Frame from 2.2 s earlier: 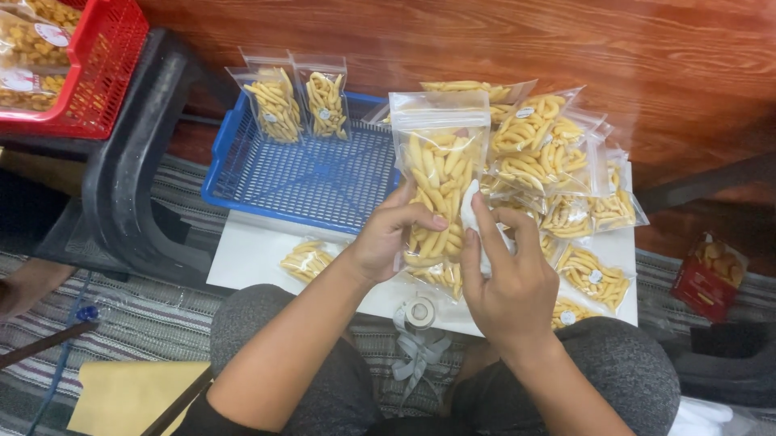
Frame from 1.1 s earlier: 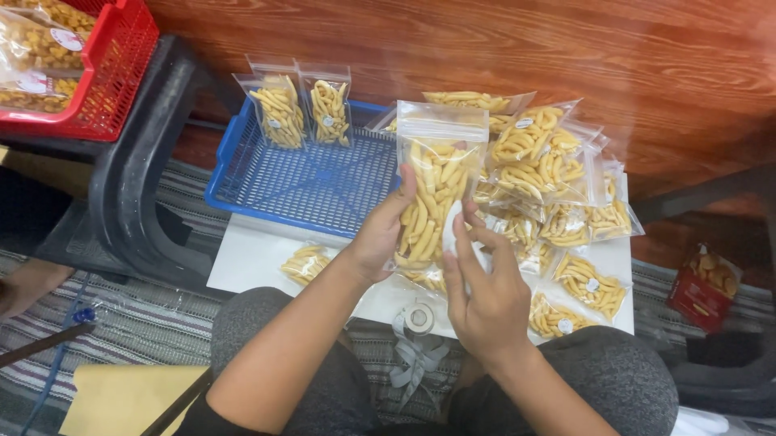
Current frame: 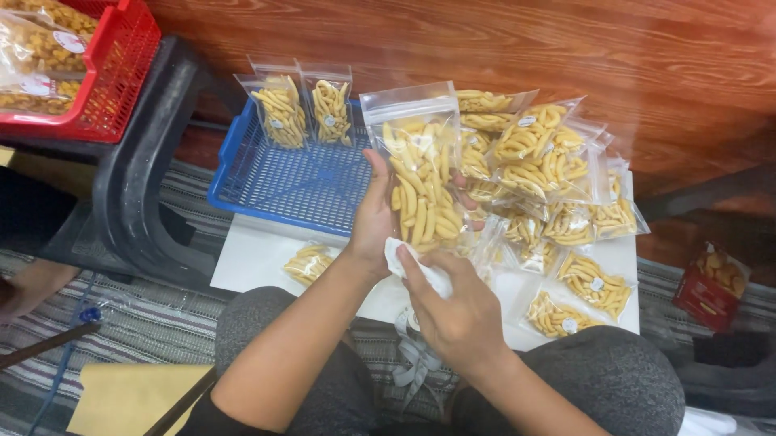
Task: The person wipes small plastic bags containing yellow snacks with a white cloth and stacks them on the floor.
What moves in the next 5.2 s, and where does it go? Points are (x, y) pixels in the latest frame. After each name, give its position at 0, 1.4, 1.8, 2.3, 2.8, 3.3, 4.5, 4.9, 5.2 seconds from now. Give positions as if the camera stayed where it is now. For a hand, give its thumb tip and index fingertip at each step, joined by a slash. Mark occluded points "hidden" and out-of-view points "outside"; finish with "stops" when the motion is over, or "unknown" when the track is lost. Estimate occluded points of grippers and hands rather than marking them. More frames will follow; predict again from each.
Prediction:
clear zip bag of yellow snack sticks: (421, 171) (452, 188) (456, 190) (472, 208) (479, 218) (464, 230) (439, 197) (432, 191) (431, 185)
white wiping cloth: (415, 265) (436, 257) (456, 246) (450, 258) (479, 243) (502, 220) (493, 235) (480, 239) (485, 232)
left hand: (371, 148)/(457, 166) (411, 168)/(487, 197) (409, 170)/(482, 190) (397, 169)/(463, 188) (441, 251)/(472, 251) (457, 281)/(473, 233) (453, 270)/(464, 196) (435, 253)/(446, 188) (434, 238)/(443, 180)
right hand: (413, 278)/(403, 252) (431, 269)/(422, 242) (451, 254)/(444, 230) (448, 264)/(429, 243) (474, 245)/(459, 222) (499, 231)/(484, 200) (498, 241)/(474, 219) (493, 242)/(459, 226) (496, 235)/(460, 220)

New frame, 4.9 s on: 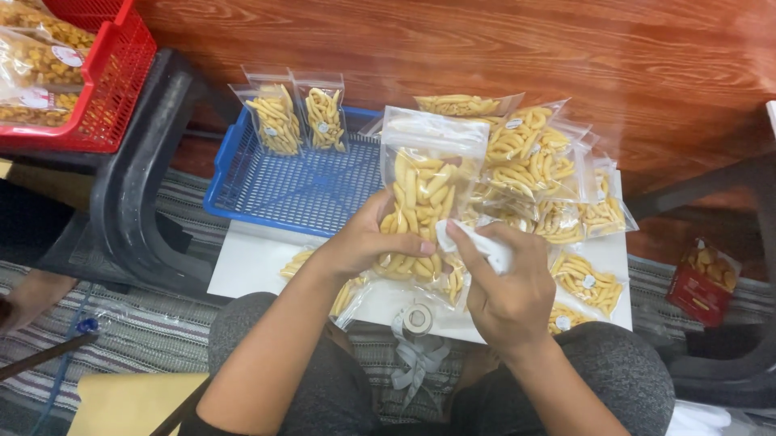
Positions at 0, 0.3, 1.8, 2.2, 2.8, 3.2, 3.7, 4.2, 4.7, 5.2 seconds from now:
clear zip bag of yellow snack sticks: (426, 197) (425, 192) (442, 223) (451, 226) (450, 230) (449, 228) (445, 226) (446, 229) (449, 235) (448, 251)
white wiping cloth: (473, 243) (477, 237) (478, 228) (469, 231) (469, 227) (456, 223) (483, 213) (500, 232) (492, 224) (500, 225)
left hand: (430, 257)/(439, 194) (429, 243)/(437, 187) (456, 249)/(462, 230) (448, 261)/(456, 233) (459, 257)/(472, 202) (463, 250)/(481, 194) (448, 252)/(456, 196) (460, 255)/(473, 183) (460, 261)/(474, 220) (478, 256)/(491, 192)
right hand: (485, 245)/(452, 230) (488, 239)/(453, 225) (470, 235)/(463, 208) (457, 239)/(451, 213) (462, 231)/(459, 204) (446, 231)/(440, 203) (472, 222)/(473, 192) (529, 217)/(525, 197) (488, 216)/(486, 202) (502, 212)/(502, 196)

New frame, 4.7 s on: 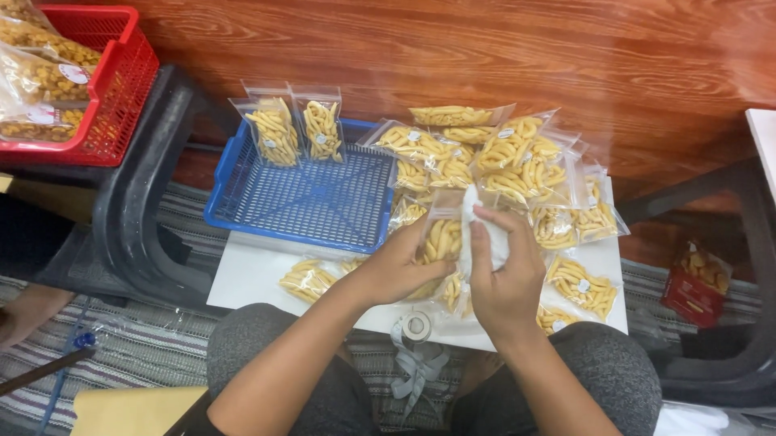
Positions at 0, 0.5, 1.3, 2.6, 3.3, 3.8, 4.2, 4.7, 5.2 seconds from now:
clear zip bag of yellow snack sticks: (443, 242) (442, 258) (419, 239) (430, 237) (450, 253) (438, 255) (445, 252) (433, 224) (429, 221)
white wiping cloth: (483, 230) (491, 231) (479, 224) (477, 239) (512, 228) (481, 230) (482, 216) (444, 239) (441, 243)
left hand: (454, 268)/(466, 227) (470, 261)/(481, 200) (426, 267)/(457, 197) (448, 261)/(451, 179) (459, 287)/(472, 228) (441, 256)/(452, 201) (411, 199)/(451, 196) (359, 187)/(417, 179) (379, 180)/(423, 173)
right hand: (479, 223)/(477, 209) (493, 218)/(492, 203) (478, 221)/(466, 209) (477, 228)/(467, 213) (503, 219)/(506, 201) (466, 228)/(460, 212) (480, 228)/(465, 201) (439, 249)/(425, 225) (430, 254)/(423, 229)

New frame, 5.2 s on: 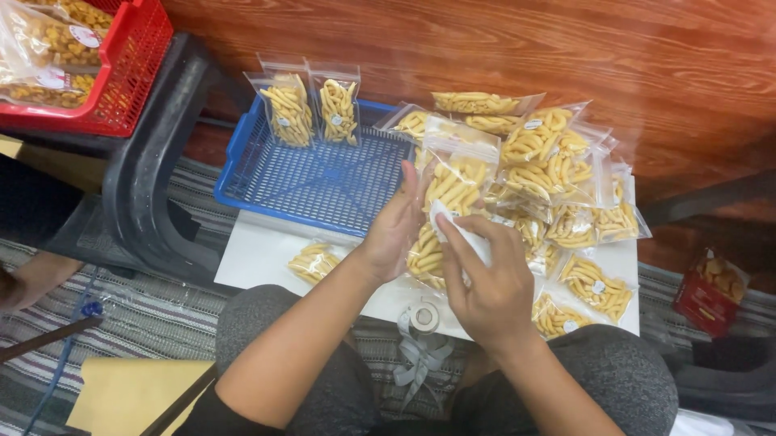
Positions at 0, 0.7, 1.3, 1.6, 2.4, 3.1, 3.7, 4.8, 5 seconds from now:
clear zip bag of yellow snack sticks: (449, 208) (429, 183) (427, 178) (430, 188) (454, 214) (464, 221) (455, 239) (455, 230) (450, 229)
white wiping cloth: (461, 233) (419, 270) (459, 247) (470, 244) (499, 231) (522, 209) (479, 215) (517, 210) (487, 229)
left hand: (401, 163)/(443, 158) (418, 156)/(455, 155) (420, 162)/(440, 158) (426, 170)/(442, 170) (466, 198)/(470, 201) (484, 223)/(492, 208) (460, 274)/(475, 242) (463, 259)/(489, 210) (453, 265)/(474, 219)
right hand: (449, 242)/(443, 216) (416, 278)/(397, 257) (448, 253)/(442, 230) (454, 253)/(455, 227) (487, 240)/(491, 204) (512, 218)/(519, 182) (478, 229)/(460, 201) (516, 221)/(512, 187) (479, 237)/(467, 210)

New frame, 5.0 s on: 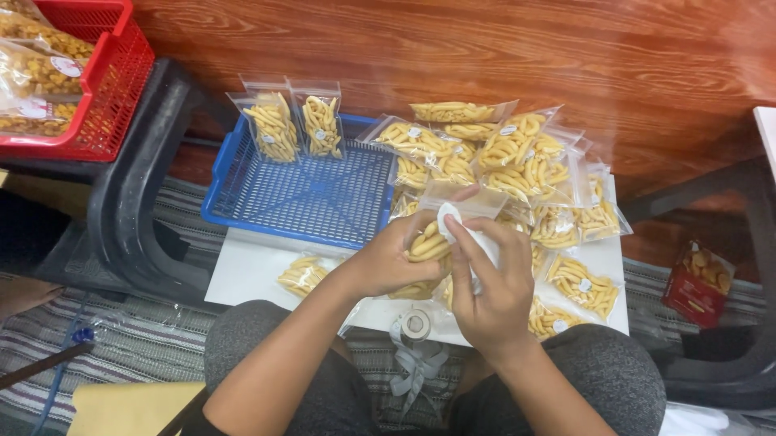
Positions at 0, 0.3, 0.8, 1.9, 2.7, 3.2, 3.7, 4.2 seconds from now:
white wiping cloth: (468, 236) (507, 214) (502, 216) (500, 213) (483, 237) (477, 221) (476, 217) (467, 216)
left hand: (440, 273)/(458, 227) (449, 276)/(474, 227) (446, 273)/(474, 229) (447, 265)/(470, 214) (454, 242)/(396, 156) (470, 264)/(461, 206) (462, 250)/(449, 215) (458, 252)/(447, 225)
right hand: (461, 245)/(447, 219) (504, 228)/(502, 192) (499, 228)/(496, 192) (497, 227)/(495, 189) (487, 238)/(492, 198) (470, 228)/(471, 195) (468, 225)/(470, 190) (459, 231)/(457, 196)

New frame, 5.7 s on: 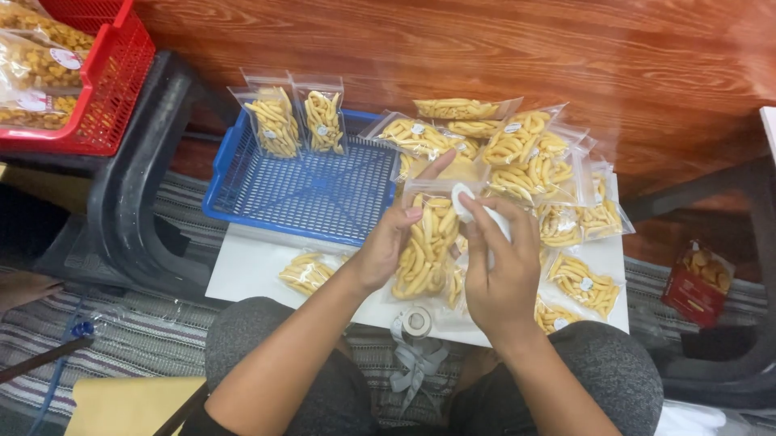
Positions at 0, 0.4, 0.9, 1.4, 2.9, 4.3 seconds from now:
clear zip bag of yellow snack sticks: (430, 239) (430, 244) (430, 241) (427, 237) (415, 219) (410, 221)
white wiping cloth: (480, 213) (460, 226) (470, 219) (479, 217) (443, 252) (447, 245)
left hand: (427, 209)/(452, 160) (417, 205)/(460, 167) (394, 184)/(458, 155) (394, 190)/(444, 149) (403, 186)/(426, 143) (400, 156)/(450, 186)
right hand: (477, 224)/(463, 195) (458, 240)/(441, 212) (472, 233)/(451, 206) (479, 233)/(470, 200) (435, 263)/(424, 235) (444, 258)/(428, 231)

